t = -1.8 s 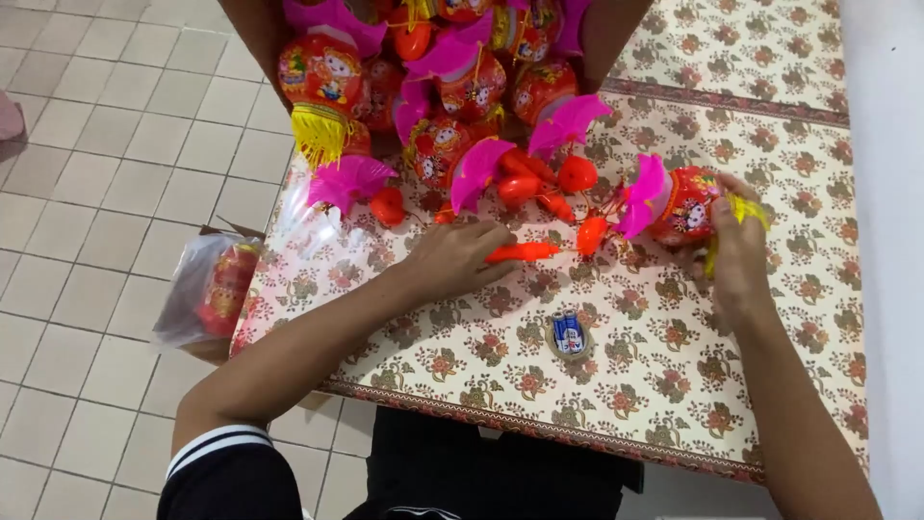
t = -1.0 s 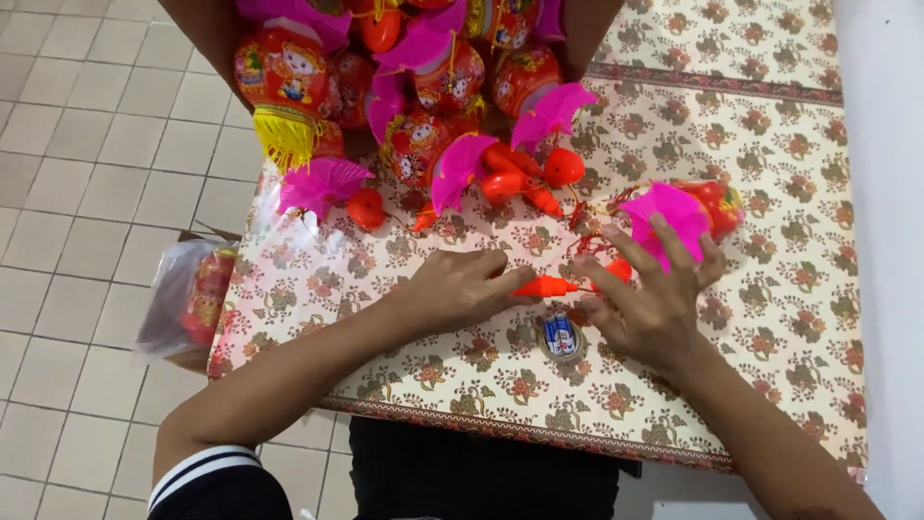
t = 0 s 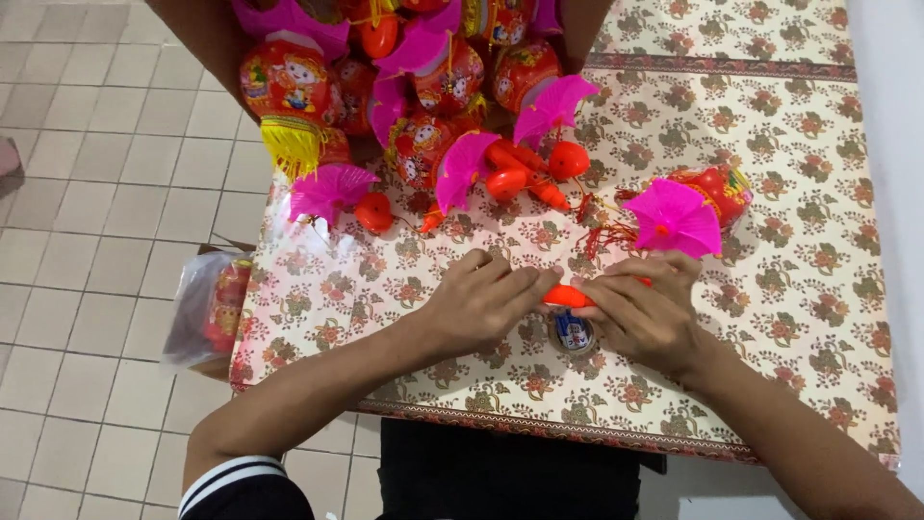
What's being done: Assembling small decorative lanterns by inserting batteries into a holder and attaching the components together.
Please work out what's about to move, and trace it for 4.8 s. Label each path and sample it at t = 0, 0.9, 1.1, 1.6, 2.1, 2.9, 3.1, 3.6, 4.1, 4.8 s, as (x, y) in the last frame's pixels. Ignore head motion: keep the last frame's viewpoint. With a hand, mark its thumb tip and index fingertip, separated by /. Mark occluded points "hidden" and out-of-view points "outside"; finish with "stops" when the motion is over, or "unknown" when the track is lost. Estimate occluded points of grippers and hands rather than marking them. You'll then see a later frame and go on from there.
orange handle tube: (544, 295) (533, 291) (535, 288) (532, 284) (529, 284) (527, 299) (532, 294) (519, 262) (517, 267) (529, 286)
orange handle cap: (579, 299) (568, 293) (569, 293) (567, 289) (566, 289) (563, 298) (563, 294) (577, 268) stops
blue and white battery: (579, 331) (579, 331) (579, 331) (579, 331) (579, 331) (579, 331) (579, 331) (579, 331) (575, 322) (582, 292)
blue and white battery: (566, 332) (566, 332) (566, 332) (566, 332) (566, 332) (566, 332) (566, 332) (566, 332) (566, 332) (575, 313)
left hand: (548, 304)/(552, 277) (547, 325)/(556, 269) (546, 304)/(543, 273) (542, 299)/(547, 269) (547, 300)/(546, 272) (542, 334)/(548, 284) (543, 308)/(542, 284) (534, 274)/(532, 258) (521, 267)/(500, 285) (543, 304)/(542, 282)
right hand: (574, 311)/(579, 288) (573, 299)/(571, 292) (570, 301)/(570, 287) (570, 297)/(568, 290) (574, 296)/(570, 292) (570, 305)/(556, 304) (572, 301)/(559, 300) (576, 278)/(576, 262) (553, 330)/(559, 305) (581, 305)/(589, 285)

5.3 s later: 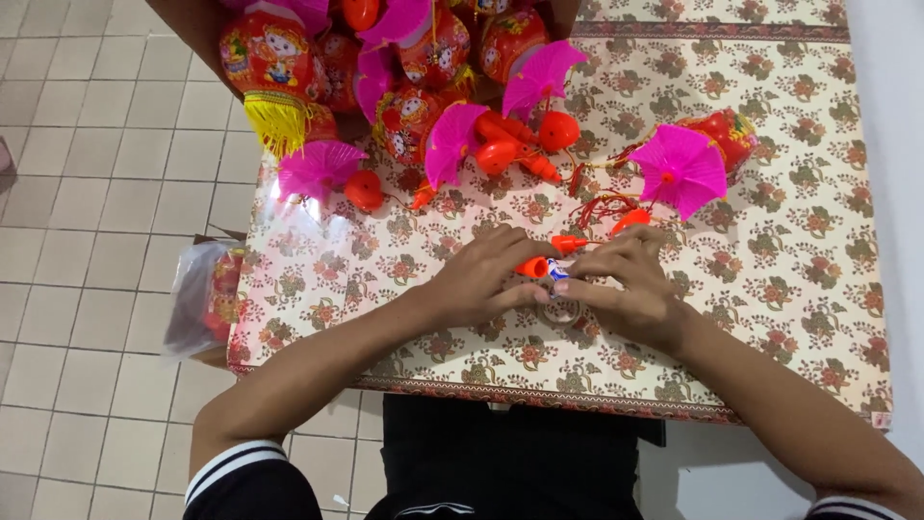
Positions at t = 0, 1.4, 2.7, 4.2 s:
orange handle tube: (527, 266) (513, 276) (508, 265) (532, 262)
orange handle cap: (567, 244) (567, 244) (558, 246) (552, 270)
left hand: (552, 300)/(556, 253) (540, 298)/(530, 287) (534, 280)/(521, 272) (533, 281)/(546, 247)
right hand: (572, 284)/(560, 292) (578, 302)/(583, 301) (561, 254)/(552, 241) (559, 282)/(557, 268)

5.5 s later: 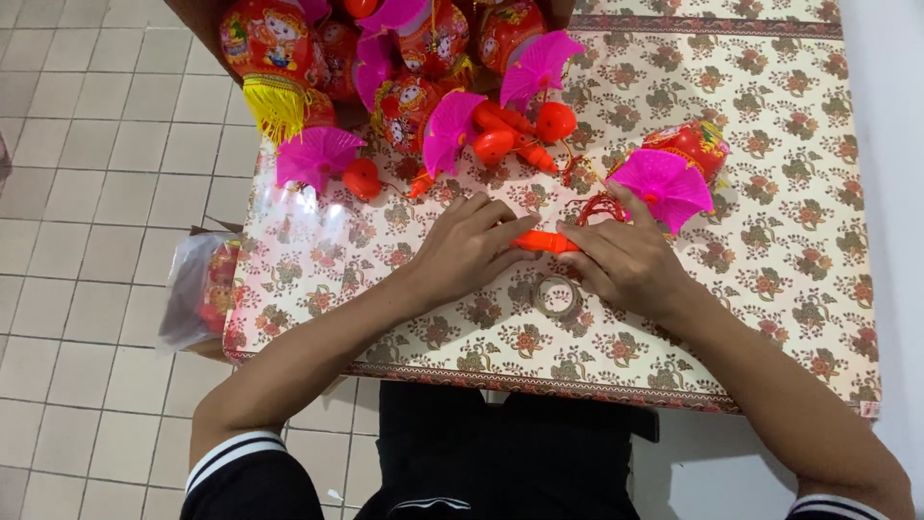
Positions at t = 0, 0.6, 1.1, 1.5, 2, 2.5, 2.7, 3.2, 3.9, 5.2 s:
red lantern with pink umbrella top: (677, 168) (677, 168) (677, 168) (677, 168) (677, 168) (677, 168) (677, 168) (677, 168) (637, 162) (620, 172)
orange handle tube: (528, 240) (523, 243) (525, 239) (522, 244) (523, 242) (525, 246) (530, 246) (532, 245) (475, 169) (483, 192)
orange handle cap: (566, 244) (562, 244) (564, 242) (565, 245) (566, 245) (564, 248) (560, 248) (565, 253) (492, 136) (509, 159)
left hand: (529, 255)/(537, 222) (532, 262)/(517, 238) (527, 257)/(516, 239) (526, 266)/(511, 236) (529, 263)/(524, 229) (526, 255)/(515, 235) (536, 256)/(531, 241) (536, 257)/(521, 239) (490, 180)/(475, 166) (487, 185)/(499, 181)
right hand: (561, 255)/(559, 230) (559, 257)/(557, 233) (561, 256)/(561, 236) (562, 258)/(562, 238) (561, 257)/(563, 241) (560, 263)/(561, 241) (557, 261)/(557, 247) (561, 270)/(568, 256) (601, 215)/(654, 124) (601, 211)/(639, 150)

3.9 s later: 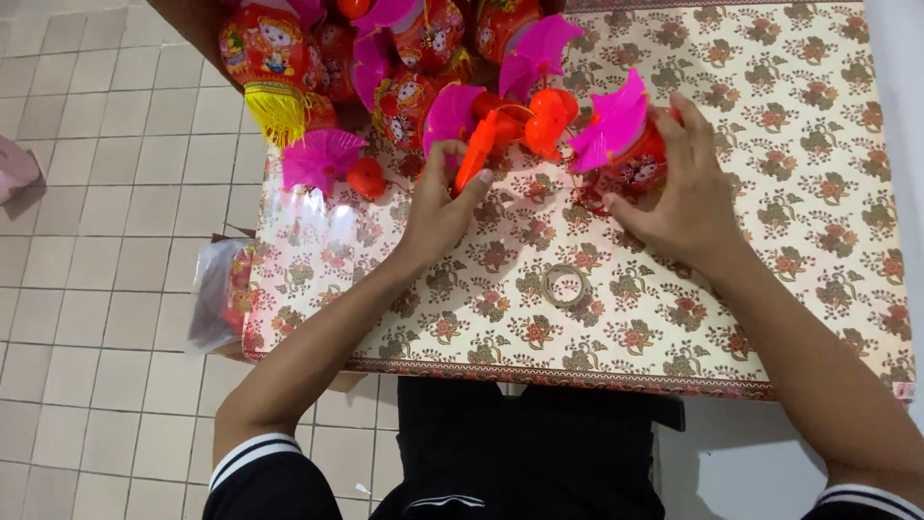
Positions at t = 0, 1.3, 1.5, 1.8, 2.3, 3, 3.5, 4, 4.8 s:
red lantern with pink umbrella top: (632, 144) (614, 156) (614, 154) (614, 152) (666, 122) stops
orange handle tube: (472, 162) (482, 185) (485, 176) (485, 181) (511, 217) (540, 247) stops
orange handle cap: (487, 127) (507, 149) (507, 145) (506, 151) (543, 207) (571, 246) stops
left hand: (487, 172)/(472, 159) (484, 177)/(499, 173) (478, 180)/(504, 169) (480, 172)/(491, 209) (523, 224)/(515, 219) (541, 261)/(540, 236) (549, 272)/(559, 223) (537, 255)/(534, 231) (547, 268)/(543, 229)
right hand: (603, 201)/(653, 104) (600, 197)/(638, 132) (611, 190)/(643, 134) (594, 200)/(641, 132) (646, 159)/(686, 73) (563, 265)/(571, 234) (557, 260)/(569, 227) (556, 256)/(565, 228) (563, 259)/(564, 228)

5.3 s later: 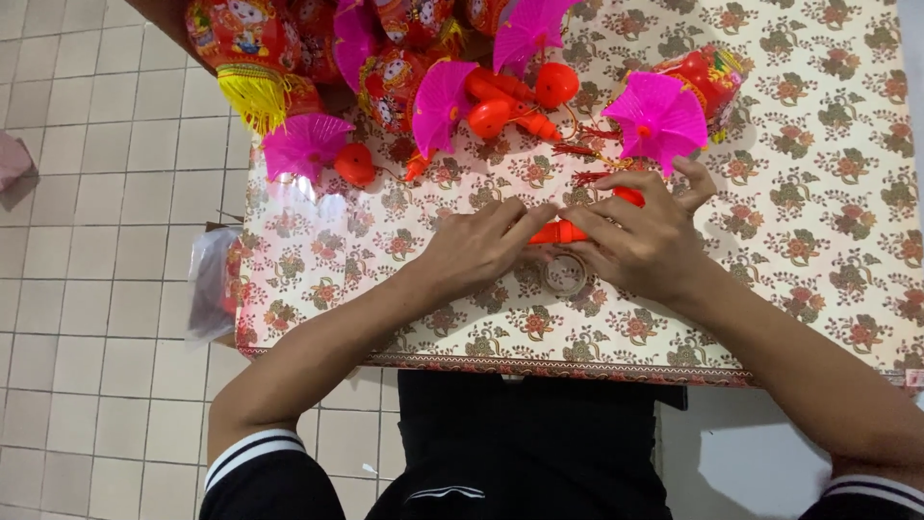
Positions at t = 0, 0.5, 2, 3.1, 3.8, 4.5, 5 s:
red lantern with pink umbrella top: (684, 98) (684, 98) (684, 98) (684, 98) (684, 98) (698, 78) (700, 102)
orange handle tube: (540, 233) (539, 226) (528, 236) (528, 228) (509, 226) (517, 200) (523, 210)
orange handle cap: (572, 231) (569, 227) (578, 238) hidden (582, 241) (634, 239) (618, 252)
blue and white battery: hidden hidden hidden hidden hidden (583, 257) (568, 277)
blue and white battery: hidden hidden (561, 233) (555, 275) stops
left hand: (549, 256)/(550, 211) (538, 238)/(533, 217) (543, 250)/(543, 223) (536, 242)/(538, 213) (545, 234)/(555, 238) (530, 209)/(515, 181) (533, 218)/(509, 201)
right hand: (565, 248)/(569, 217) (563, 239)/(566, 213) (565, 243)/(564, 224) (578, 241)/(585, 227) (564, 248)/(570, 229) (611, 271)/(597, 248) (598, 275)/(587, 257)

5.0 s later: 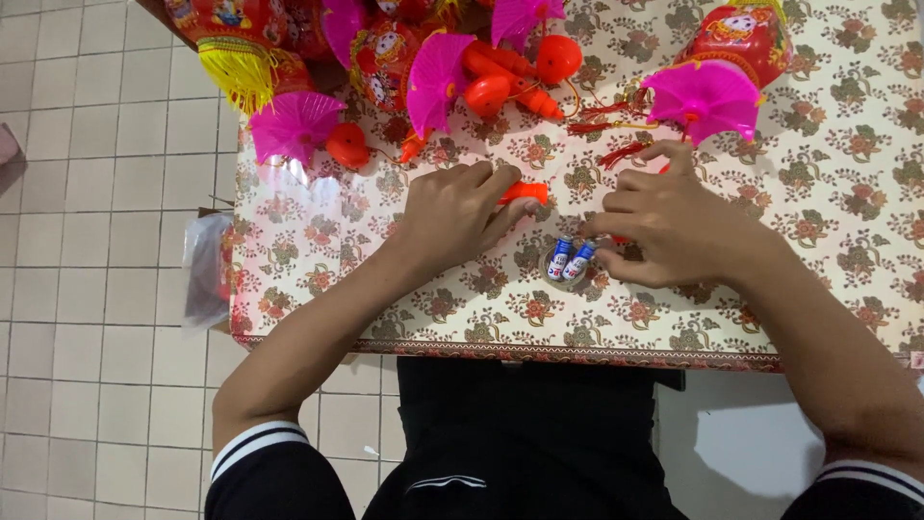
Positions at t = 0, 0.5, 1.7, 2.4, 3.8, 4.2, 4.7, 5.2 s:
orange handle tube: (523, 194) (530, 198) (534, 209) (542, 211) (530, 201) stops
orange handle cap: (621, 237) (608, 228) (570, 210) (576, 213) (578, 203) stops
left hand: (532, 203)/(508, 185) (537, 213)/(521, 187) (544, 223)/(545, 193) (551, 231)/(547, 194) (532, 216)/(523, 188) (537, 234)/(520, 181) (532, 214)/(523, 180) (545, 232)/(531, 190)
right hand: (599, 261)/(589, 242) (605, 247)/(583, 222) (570, 214)/(568, 209) (569, 223)/(569, 207) (575, 211)/(576, 193) (582, 207)/(585, 193) (579, 208)/(583, 194) (572, 216)/(575, 203)

